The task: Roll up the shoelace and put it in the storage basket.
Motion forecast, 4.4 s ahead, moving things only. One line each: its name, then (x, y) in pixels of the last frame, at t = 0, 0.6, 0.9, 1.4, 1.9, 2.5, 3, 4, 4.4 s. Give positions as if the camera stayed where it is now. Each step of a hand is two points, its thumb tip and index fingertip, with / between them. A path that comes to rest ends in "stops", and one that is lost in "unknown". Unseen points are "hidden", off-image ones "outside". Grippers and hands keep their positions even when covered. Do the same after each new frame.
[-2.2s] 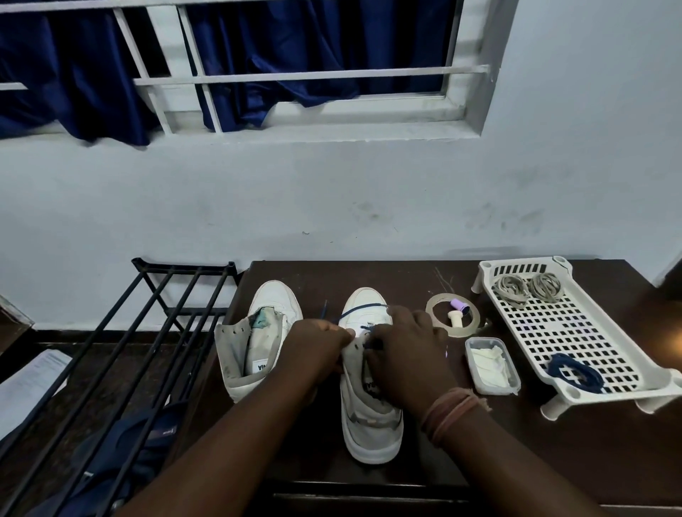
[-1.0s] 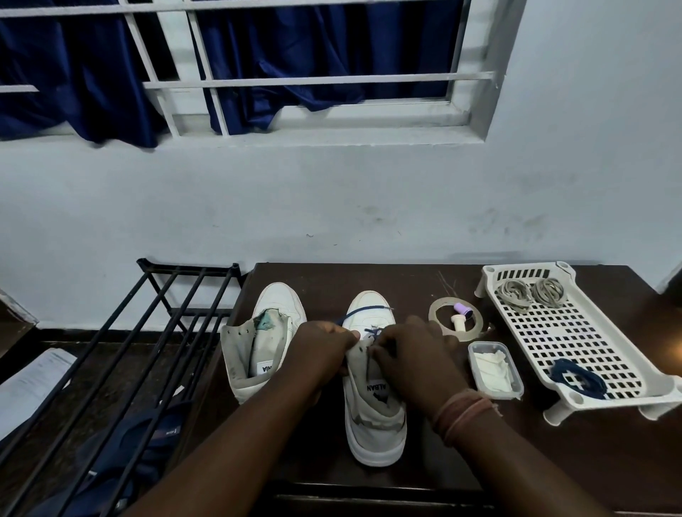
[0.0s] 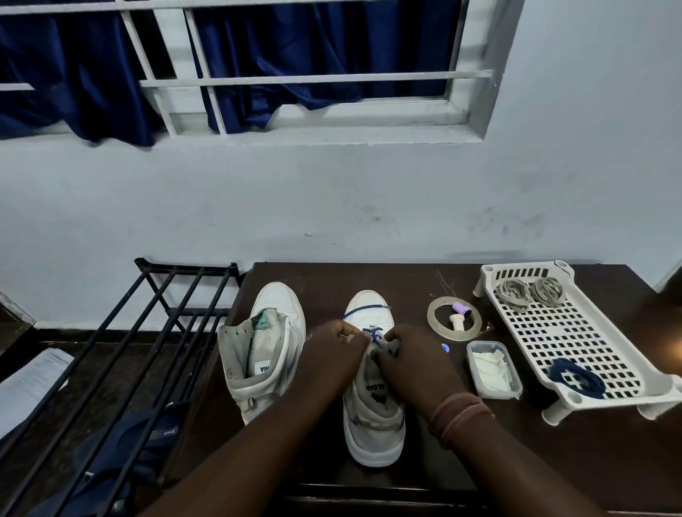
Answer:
left hand: (365, 333)/(363, 342) (345, 345)/(355, 337) (369, 350)/(380, 342) (365, 335)/(368, 329) (353, 311)/(356, 305) (341, 291)/(346, 289) (352, 310)/(359, 317) (353, 315)/(354, 323) (347, 317)/(335, 301)
right hand: (379, 345)/(384, 347) (409, 351)/(412, 361) (407, 341)/(409, 351) (401, 341)/(411, 357) (407, 343)/(411, 358) (406, 344)/(411, 357) (405, 345)/(411, 358) (407, 346)/(410, 357) (398, 343)/(389, 338)

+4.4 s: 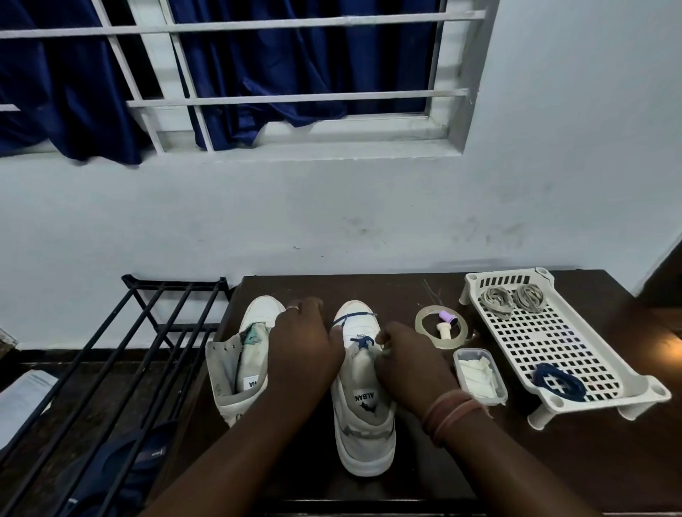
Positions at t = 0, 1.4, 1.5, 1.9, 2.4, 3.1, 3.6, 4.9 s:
left hand: (334, 329)/(323, 314) (340, 353)/(343, 355) (339, 353)/(343, 356) (341, 350)/(345, 355) (343, 351)/(346, 354) (344, 349)/(347, 354) (346, 351)/(347, 355) (358, 351)/(355, 335)
right hand: (386, 354)/(377, 348) (355, 363)/(360, 355) (353, 364)/(357, 358) (382, 347)/(377, 333) (358, 359)/(362, 351) (376, 364)/(359, 341) (384, 294)/(395, 312) (379, 355)/(377, 337)

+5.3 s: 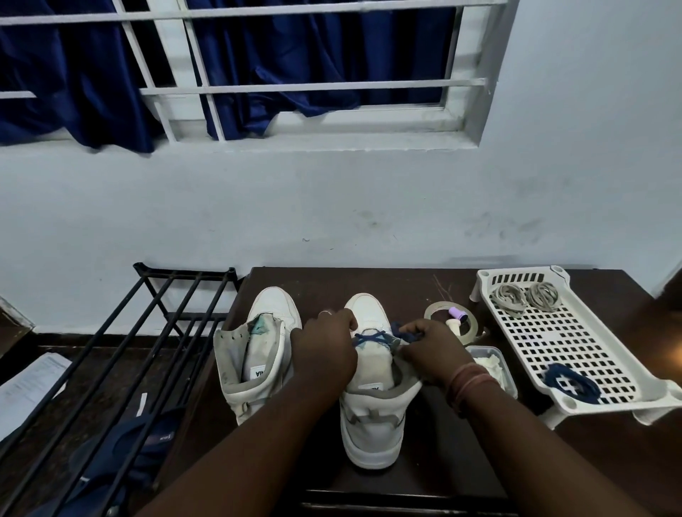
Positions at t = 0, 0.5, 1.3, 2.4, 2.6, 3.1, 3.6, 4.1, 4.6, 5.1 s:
navy blue shoelace: (379, 337) (381, 334) (370, 332) (373, 334) (368, 329) (347, 335) (357, 329) stops
left hand: (342, 338)/(351, 325) (351, 324)/(350, 327) (341, 291)/(346, 287) (357, 314)/(357, 318) (352, 293)/(357, 304) (321, 265)/(324, 270) (349, 339)/(338, 344) (347, 339)/(338, 346) (348, 341)/(355, 334) (347, 340)/(346, 324)
right hand: (400, 348)/(400, 343) (393, 350)/(398, 330) (395, 350)/(394, 336) (394, 348)/(389, 335) (393, 349)/(388, 335) (392, 349)/(369, 328) (365, 351)/(382, 346) (394, 327)/(396, 323) (368, 337)/(370, 340) (373, 344)/(383, 338)

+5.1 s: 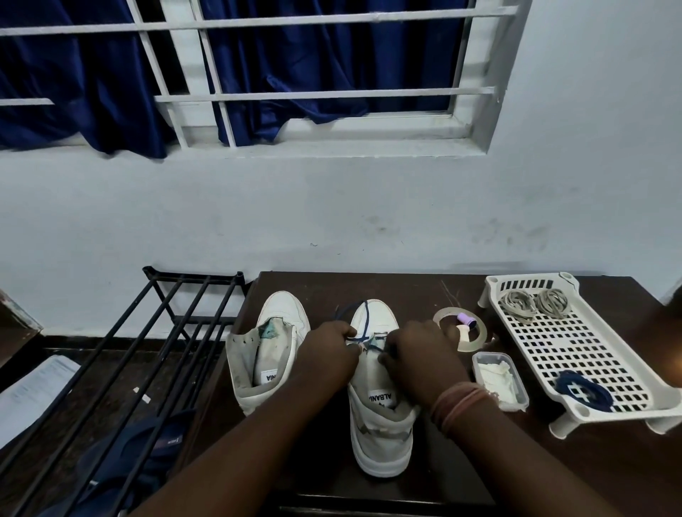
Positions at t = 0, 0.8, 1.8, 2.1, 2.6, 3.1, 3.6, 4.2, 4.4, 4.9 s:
navy blue shoelace: (368, 337) (371, 337) (435, 305) (412, 346) (433, 308) (414, 343) (416, 350) (417, 342) (422, 315) (419, 340)
left hand: (357, 345)/(356, 329) (357, 345)/(351, 340) (350, 347)/(349, 362) (354, 349)/(358, 356) (355, 355)/(361, 357) (356, 356)/(364, 355) (359, 353)/(367, 348) (361, 352)/(368, 341) (363, 351)/(367, 342) (354, 353)/(355, 330)
right hand: (383, 350)/(393, 343) (390, 345)/(391, 348) (440, 278)/(433, 288) (402, 325)/(413, 350) (435, 263)/(435, 280) (406, 327)/(408, 342) (402, 336)/(418, 357) (403, 332)/(410, 342) (424, 286)/(416, 297) (409, 332)/(409, 348)

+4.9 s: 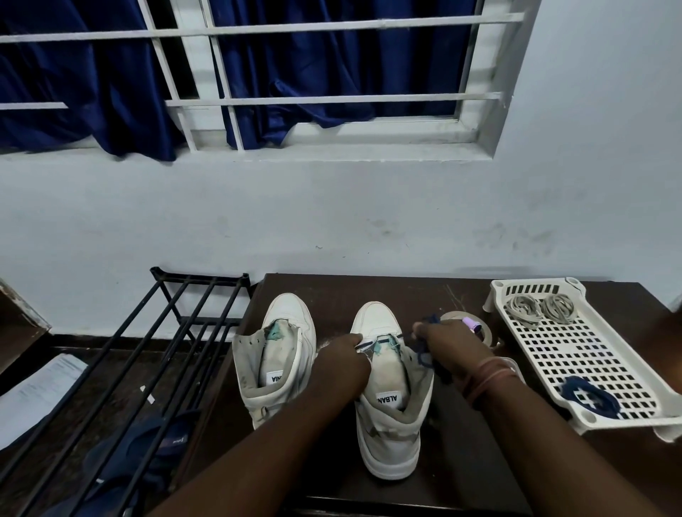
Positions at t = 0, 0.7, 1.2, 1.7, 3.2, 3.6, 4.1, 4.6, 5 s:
navy blue shoelace: (424, 343) (440, 308) (453, 299) (365, 345) (385, 333) (390, 335) (363, 312) (391, 333) (356, 297)
left hand: (359, 356)/(360, 332) (375, 319)/(348, 262) (347, 296)/(365, 299) (370, 327)/(387, 334) (375, 340)/(406, 329) (386, 333)/(409, 331) (358, 316)/(370, 291) (388, 333)/(406, 332) (353, 301)/(363, 277)
right hand: (414, 336)/(414, 352) (435, 285)/(443, 304) (425, 298)/(428, 296) (397, 329)/(393, 295) (402, 322)/(395, 324) (416, 314)/(406, 314) (386, 338)/(380, 341) (416, 310)/(404, 307) (383, 337)/(377, 342)

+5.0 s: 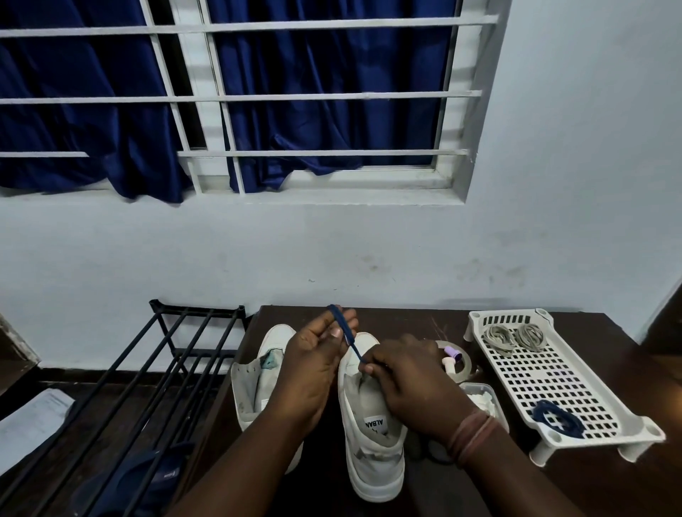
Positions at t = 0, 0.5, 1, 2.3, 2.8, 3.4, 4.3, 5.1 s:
navy blue shoelace: (344, 327) (375, 362) (350, 330) (380, 365) (347, 334) (371, 355) (360, 346) (368, 341)
left hand: (341, 330)/(351, 309) (367, 352)/(389, 363) (347, 335)/(357, 316) (372, 360)/(391, 368) (344, 338)/(359, 320) (366, 346)/(387, 339) (355, 354)/(369, 331) (363, 378)/(391, 347)
right hand: (368, 363)/(363, 368) (396, 334)/(387, 335) (368, 365)/(368, 372) (396, 335)/(385, 337) (367, 371)/(365, 380) (392, 350)/(380, 354) (377, 350)/(387, 336) (371, 363)/(370, 353)

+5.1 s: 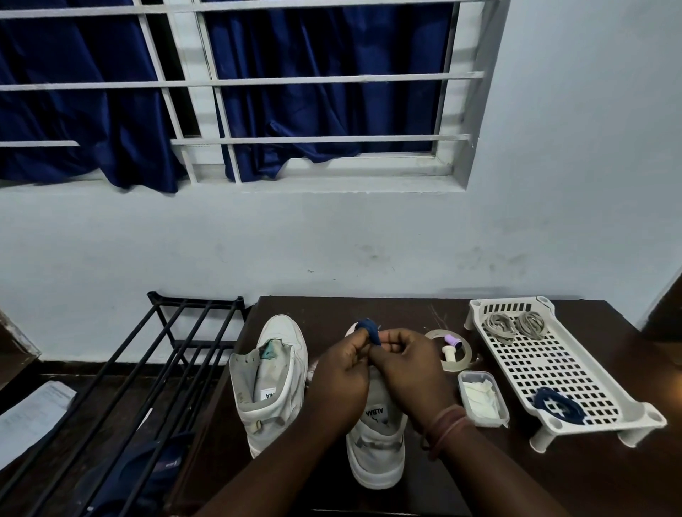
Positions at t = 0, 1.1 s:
left hand: (363, 367)/(391, 336) (368, 339)/(373, 340)

